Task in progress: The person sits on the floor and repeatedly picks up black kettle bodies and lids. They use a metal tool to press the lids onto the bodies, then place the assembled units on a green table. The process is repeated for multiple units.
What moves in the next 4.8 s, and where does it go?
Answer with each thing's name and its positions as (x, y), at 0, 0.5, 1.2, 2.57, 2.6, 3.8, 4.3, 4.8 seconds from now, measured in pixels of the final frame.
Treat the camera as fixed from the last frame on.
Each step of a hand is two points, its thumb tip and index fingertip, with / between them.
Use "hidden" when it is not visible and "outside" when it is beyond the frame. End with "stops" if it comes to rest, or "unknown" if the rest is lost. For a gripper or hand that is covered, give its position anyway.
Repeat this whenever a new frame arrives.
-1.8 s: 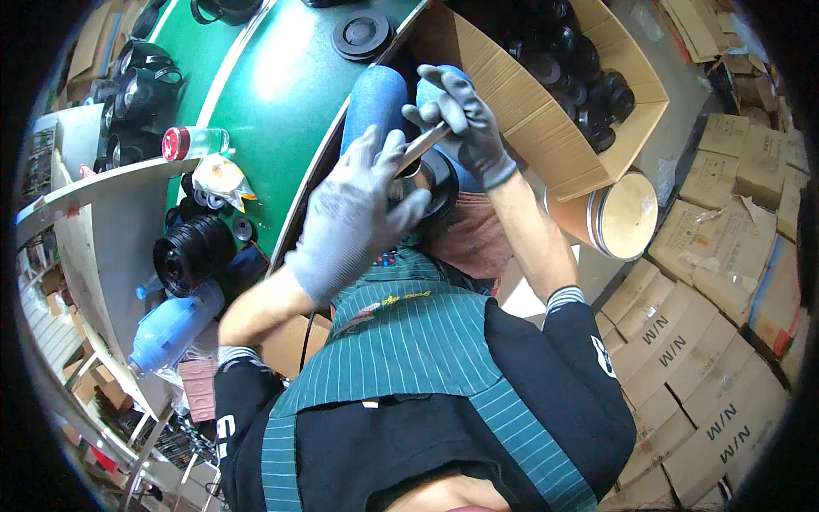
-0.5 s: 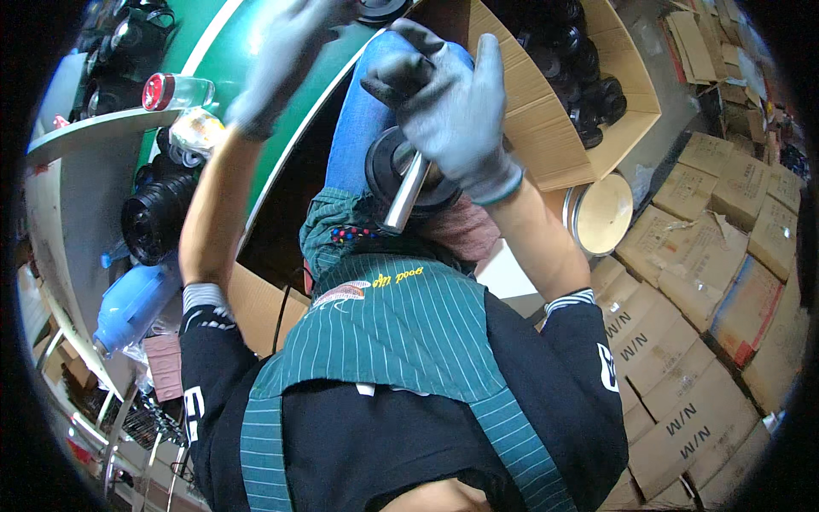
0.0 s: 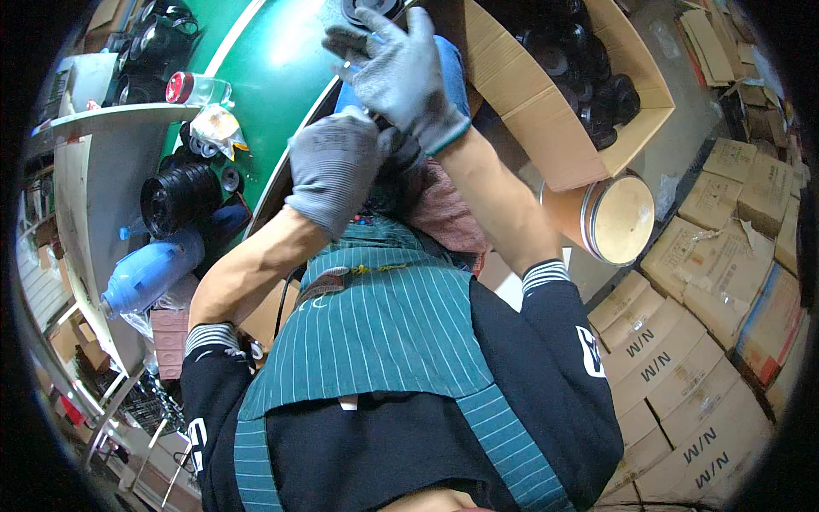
metal T-handle tool: (381, 118) (377, 120) (400, 134) (356, 74) (336, 62) (266, 86) stops
black kettle body: (394, 166) (394, 166) (394, 166) (394, 166) (394, 166) outside outside outside
left hand: (394, 133)/(351, 136) (389, 140)/(342, 144) (418, 64)/(415, 88) (335, 49)/(351, 64) (315, 55)/(331, 64) (263, 6)/outside outside outside
right hand: (436, 12)/(368, 11) (399, 83)/(402, 90) (451, 177)/(460, 212) (396, 174)/(411, 92) (406, 166)/(441, 81) (445, 52)/(399, 62) (429, 62)/(386, 74) (424, 60)/(380, 77)

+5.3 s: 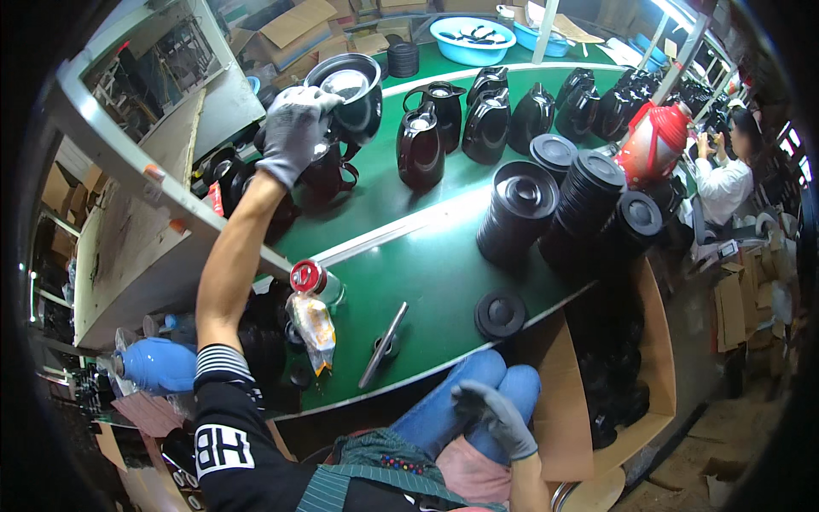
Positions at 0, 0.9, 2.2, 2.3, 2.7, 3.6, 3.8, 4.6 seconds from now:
black kettle body: (346, 102) (436, 428) (408, 407) (406, 419) (419, 438) (410, 437) (424, 445) (493, 451)
round black lid: (500, 315) (500, 315) (462, 405) (465, 422) (480, 443) (488, 454) (504, 458) (552, 433)
left hand: (327, 117)/(336, 105) (368, 449)/(386, 453) unknown
right hand: (489, 396)/(463, 384) (480, 456)/(494, 438) (442, 451)/(464, 385) (441, 470)/(465, 410) (457, 486)/(487, 427) (497, 489)/(511, 420) (508, 483)/(515, 415) (549, 436)/(537, 411)

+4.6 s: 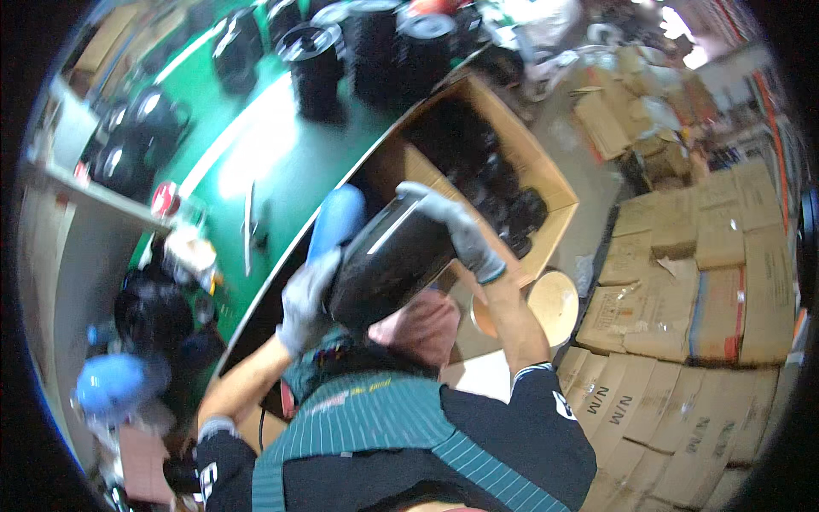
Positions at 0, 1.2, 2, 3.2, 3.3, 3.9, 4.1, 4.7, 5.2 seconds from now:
metal T-handle tool: (251, 229) (380, 262) (374, 267) (351, 249) (354, 259) (385, 284) (371, 278) (362, 259) (279, 201)
black kettle body: (388, 260) (366, 312) stops
round black lid: (429, 211) (373, 287) stops
left hand: (343, 299)/(337, 259) (394, 283)/(371, 225) (446, 219)/(462, 216) (372, 276)/(333, 279) (371, 274)/(336, 281) (379, 231)/(361, 252) (376, 223)/(369, 250) (396, 221)/(380, 234) (279, 221)/(278, 217)
right hand: (422, 209)/(401, 198) (398, 206)/(373, 208) (339, 362)/(338, 351) (372, 189)/(348, 199) (371, 194)/(377, 216) (436, 302)/(435, 328) (421, 319)/(433, 325) (399, 368)/(412, 350) (400, 295)/(417, 235)

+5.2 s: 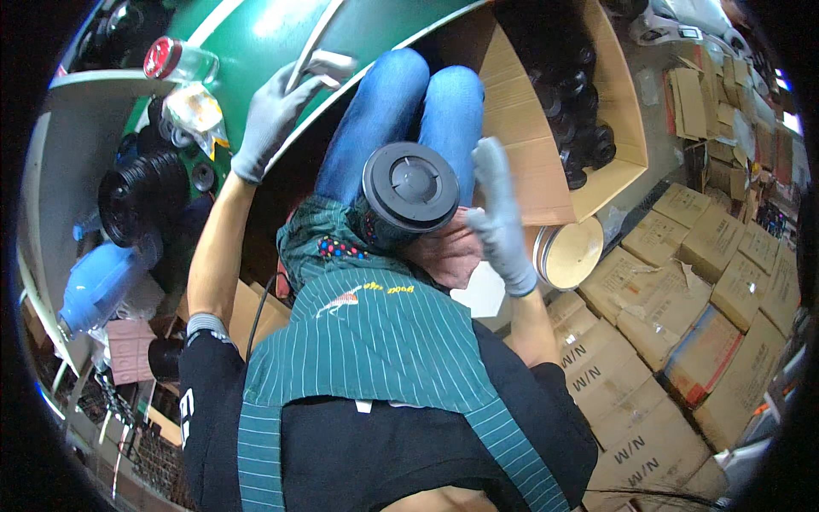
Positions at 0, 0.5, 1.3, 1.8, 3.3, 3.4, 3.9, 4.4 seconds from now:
metal T-handle tool: (314, 54) (273, 74) (266, 60) stops
black kettle body: (397, 209) (385, 202) (386, 94) outside outside stops
black kettle body: outside outside outside outside (341, 44) (380, 75) (323, 125) (301, 112)
round black lid: (411, 184) (404, 178) (458, 62) hidden hidden hidden hidden hidden
left hand: (309, 78)/(309, 72) (274, 97)/(253, 82) (332, 157)/(320, 116) outside (304, 133)/(320, 95) (268, 128)/(268, 93) (328, 152)/(329, 113) (314, 146)/(314, 114)
right hand: (447, 212)/(488, 141) (394, 229)/(414, 155) (487, 67)/(429, 56) (447, 71)/(398, 72) (358, 125)/(353, 86) (389, 152)/(403, 121) (387, 205)/(375, 158) outside

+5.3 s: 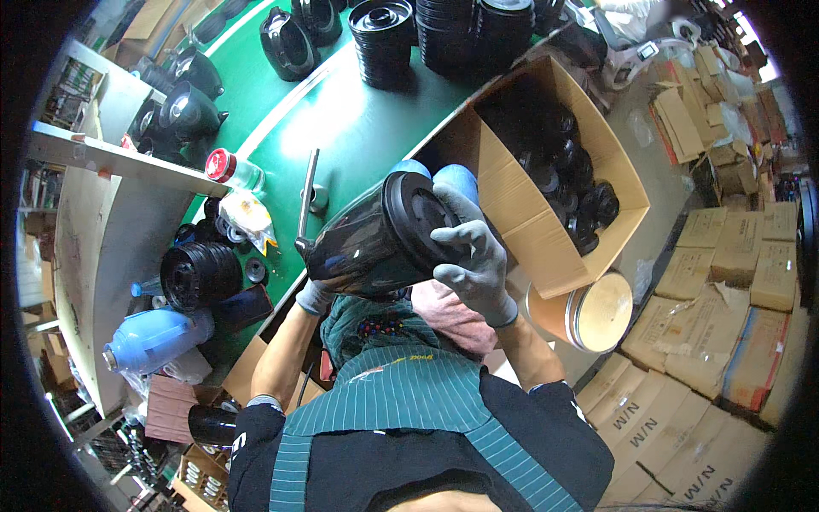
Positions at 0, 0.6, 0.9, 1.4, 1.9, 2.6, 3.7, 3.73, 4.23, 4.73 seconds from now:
black kettle body: (371, 243) (384, 242) (386, 249) (401, 269) (387, 229) (395, 256) (384, 250) (381, 253) (376, 238) (386, 255)
round black lid: (422, 220) (459, 239) (449, 248) (444, 259) (453, 207) (486, 266) (450, 260) (435, 263) (453, 230) (425, 254)
left hand: (364, 270)/(367, 234) (362, 265)/(370, 225) (374, 270)/(388, 234) (387, 273)/(405, 246) (341, 230)/(333, 203) (359, 264)/(366, 222) (339, 234)/(356, 217) (340, 234)/(364, 220) (340, 237)/(341, 215) (344, 236)/(351, 224)
right hand: (429, 278)/(435, 233) (445, 279)/(474, 186) (439, 287)/(455, 209) (452, 323)/(449, 237) (510, 198)/(468, 178) (459, 324)/(473, 215) (443, 288)/(442, 201) (433, 318)/(432, 215) (469, 274)/(473, 187) (455, 271)/(456, 194)

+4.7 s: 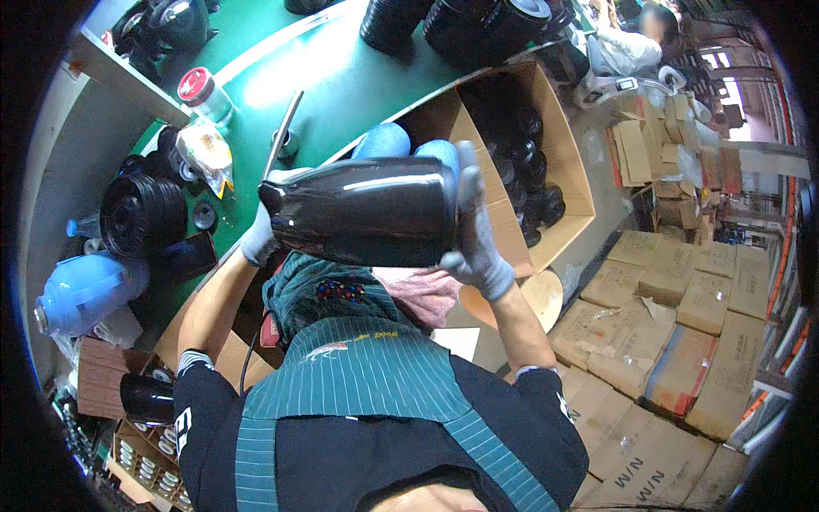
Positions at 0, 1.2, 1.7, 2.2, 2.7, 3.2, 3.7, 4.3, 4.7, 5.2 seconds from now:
metal T-handle tool: (283, 138) (283, 138) (287, 131) (413, 196) (413, 217) (408, 218) (424, 220) (415, 230) (304, 131) (274, 133)
black kettle body: (362, 212) (403, 206) (382, 242) (388, 255) (388, 255) (388, 255) (388, 255) (388, 255) (374, 251) (407, 213)
round black lid: (450, 210) (474, 187) (395, 215) (395, 240) (395, 240) (395, 240) (395, 240) (395, 240) (389, 229) (462, 198)
left hand: (324, 185)/(331, 174) (359, 211)/(358, 174) (287, 141)/(278, 119) (391, 230)/(391, 186) (419, 254)/(419, 193) (410, 162)/(426, 158) (479, 191)/(495, 186) (420, 256)/(381, 251) (280, 173)/(290, 177) (280, 174)/(250, 148)
right hand: (454, 235)/(463, 162) (489, 195)/(462, 178) (399, 247)/(419, 177) (478, 152)/(437, 132) (421, 157)/(391, 148) (434, 306)/(452, 300) (361, 304)/(354, 293) (440, 147)/(424, 123) (387, 276)/(420, 209) (443, 257)/(474, 195)

